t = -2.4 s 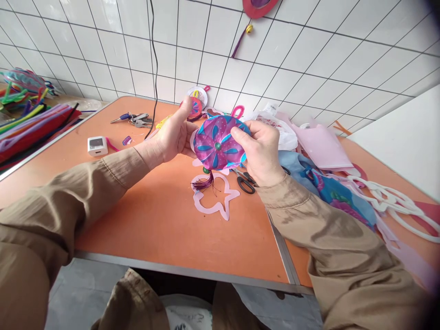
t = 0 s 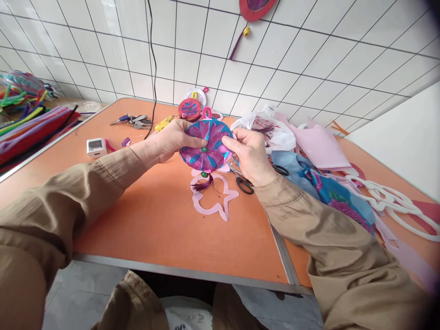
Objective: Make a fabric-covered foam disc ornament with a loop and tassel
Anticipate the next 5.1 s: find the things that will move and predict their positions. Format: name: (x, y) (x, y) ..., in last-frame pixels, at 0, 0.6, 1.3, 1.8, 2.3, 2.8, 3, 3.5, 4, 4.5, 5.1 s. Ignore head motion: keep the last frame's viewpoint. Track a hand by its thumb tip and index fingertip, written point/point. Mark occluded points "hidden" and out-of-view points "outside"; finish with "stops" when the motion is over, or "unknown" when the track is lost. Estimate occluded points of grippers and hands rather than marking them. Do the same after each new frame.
purple and blue fabric disc ornament with tassel: (206, 147) (207, 145) (206, 135) (207, 140) (207, 142) (208, 153) (209, 154) (211, 150) (212, 149) (215, 145) (211, 149)
left hand: (214, 143)/(207, 139) (212, 139)/(207, 137) (209, 126)/(200, 128) (210, 134)/(204, 131) (213, 137)/(205, 136) (214, 148)/(205, 148) (216, 149)/(208, 148) (212, 128)/(202, 142) (213, 131)/(203, 144) (212, 157)/(208, 150) (211, 141)/(207, 144)
right hand: (218, 136)/(232, 149) (218, 133)/(234, 147) (207, 151)/(210, 148) (216, 136)/(224, 145) (221, 133)/(227, 145) (216, 139)/(225, 148) (215, 139)/(228, 150) (219, 137)/(231, 150) (219, 135)/(230, 148) (224, 130)/(232, 143) (218, 134)/(231, 149)

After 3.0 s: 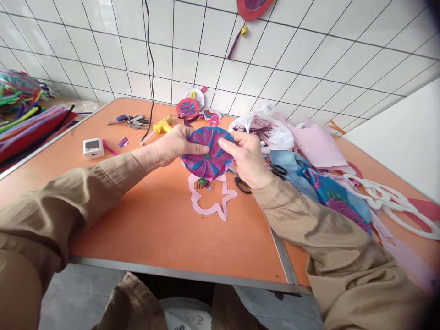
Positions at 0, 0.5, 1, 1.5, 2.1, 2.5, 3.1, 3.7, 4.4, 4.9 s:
purple and blue fabric disc ornament with tassel: (208, 154) (210, 151) (211, 150) (214, 145) (210, 149) (206, 137) (203, 136) (207, 145) (209, 158) (208, 161)
left hand: (215, 149)/(207, 148) (210, 128)/(200, 143) (212, 132)/(202, 144) (211, 157)/(207, 150) (210, 141)/(206, 144) (205, 132)/(198, 136) (205, 130)/(195, 130) (210, 140)/(202, 141) (216, 154)/(204, 154) (218, 151)/(200, 155)
right hand: (214, 139)/(227, 150) (218, 137)/(230, 150) (218, 135)/(229, 148) (223, 130)/(231, 143) (217, 134)/(230, 149) (220, 134)/(215, 142) (210, 145)/(213, 148) (217, 136)/(226, 145) (216, 137)/(221, 145) (213, 144)/(217, 149)

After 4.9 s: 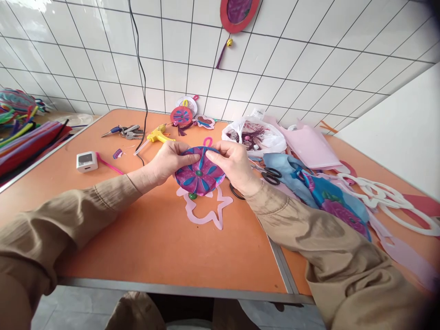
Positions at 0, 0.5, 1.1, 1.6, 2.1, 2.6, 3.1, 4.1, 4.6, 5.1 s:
purple and blue fabric disc ornament with tassel: (200, 171) (203, 165) (204, 153) (204, 156) (199, 170) (201, 171) (201, 173) (201, 170) (199, 170) (191, 166)
left hand: (208, 160)/(191, 165) (199, 139)/(190, 160) (194, 149)/(199, 153) (197, 148)/(195, 153) (214, 156)/(185, 163) (213, 154)/(187, 163) (216, 153)/(186, 166) (205, 149)/(193, 161) (204, 150)/(192, 161) (194, 145)/(185, 158)
right hand: (203, 153)/(208, 158) (210, 146)/(214, 152) (218, 145)/(216, 148) (216, 145)/(215, 148) (206, 152)/(207, 157) (206, 152)/(212, 160) (205, 152)/(213, 161) (204, 145)/(219, 160) (206, 150)/(220, 163) (219, 133)/(219, 150)

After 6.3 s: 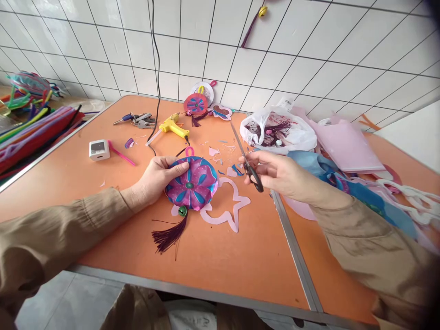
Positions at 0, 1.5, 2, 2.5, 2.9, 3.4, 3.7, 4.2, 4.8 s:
purple and blue fabric disc ornament with tassel: (190, 183) (191, 185) (191, 186) (191, 187) (191, 186) (190, 187) (189, 187) (188, 190) (189, 192)
black-handled scissors: (247, 163) (240, 191) (238, 190) (239, 192) (239, 191) (239, 192) (239, 193) stops
left hand: (198, 165)/(184, 177) (198, 166)/(189, 176) (199, 167)/(188, 177) (200, 169)/(189, 178) (201, 169)/(189, 178) (201, 170)/(188, 178) (199, 169)/(187, 178) (199, 172)/(187, 181) (203, 176)/(190, 182)
right hand: (250, 175)/(242, 163) (236, 205)/(227, 196) (231, 209)/(225, 196) (233, 204)/(227, 197) (232, 205)/(228, 197) (231, 208)/(229, 198) (232, 209)/(230, 199) (239, 211)/(231, 203) (237, 210)/(230, 202)

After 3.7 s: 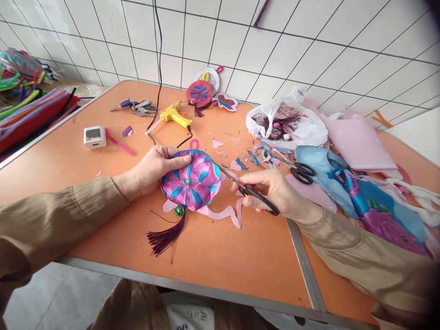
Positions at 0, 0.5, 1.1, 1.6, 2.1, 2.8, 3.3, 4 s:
purple and blue fabric disc ornament with tassel: (190, 180) (189, 182) (190, 185) (190, 185) (190, 186) (189, 186) (187, 186) (186, 190)
left hand: (201, 161)/(188, 169) (202, 163)/(188, 173) (206, 168)/(192, 174) (207, 171)/(191, 175) (206, 171)/(189, 176) (207, 170)/(188, 176) (206, 172)/(191, 177) (205, 178)/(192, 179)
right hand: (237, 203)/(232, 193) (245, 207)/(234, 197) (243, 205)/(233, 196) (241, 206)/(233, 198) (240, 207)/(234, 198) (242, 205)/(233, 198) (242, 208)/(235, 198) (241, 214)/(238, 203)

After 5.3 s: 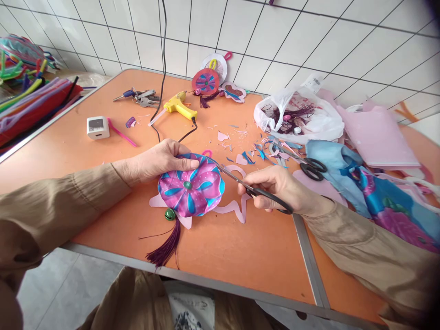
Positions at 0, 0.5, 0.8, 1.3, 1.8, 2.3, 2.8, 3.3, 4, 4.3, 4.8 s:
purple and blue fabric disc ornament with tassel: (190, 184) (191, 184) (196, 181) (203, 176) (191, 170) (194, 175) (195, 175) (192, 175) (190, 174) stops
left hand: (208, 171)/(192, 173) (206, 173)/(197, 172) (211, 153)/(202, 160) (202, 168)/(203, 141) (210, 165)/(191, 162) (209, 166)/(196, 166) (209, 164)/(197, 167) (208, 164)/(195, 166) (205, 159)/(196, 163) (204, 158)/(196, 162) (207, 163)/(194, 169)
right hand: (249, 204)/(240, 196) (251, 202)/(241, 196) (253, 201)/(241, 194) (254, 198)/(240, 193) (257, 198)/(241, 193) (259, 199)/(242, 193) (259, 199)/(241, 193) (257, 200)/(242, 194) (255, 201)/(242, 194) (251, 203)/(240, 195) (253, 207)/(243, 200)

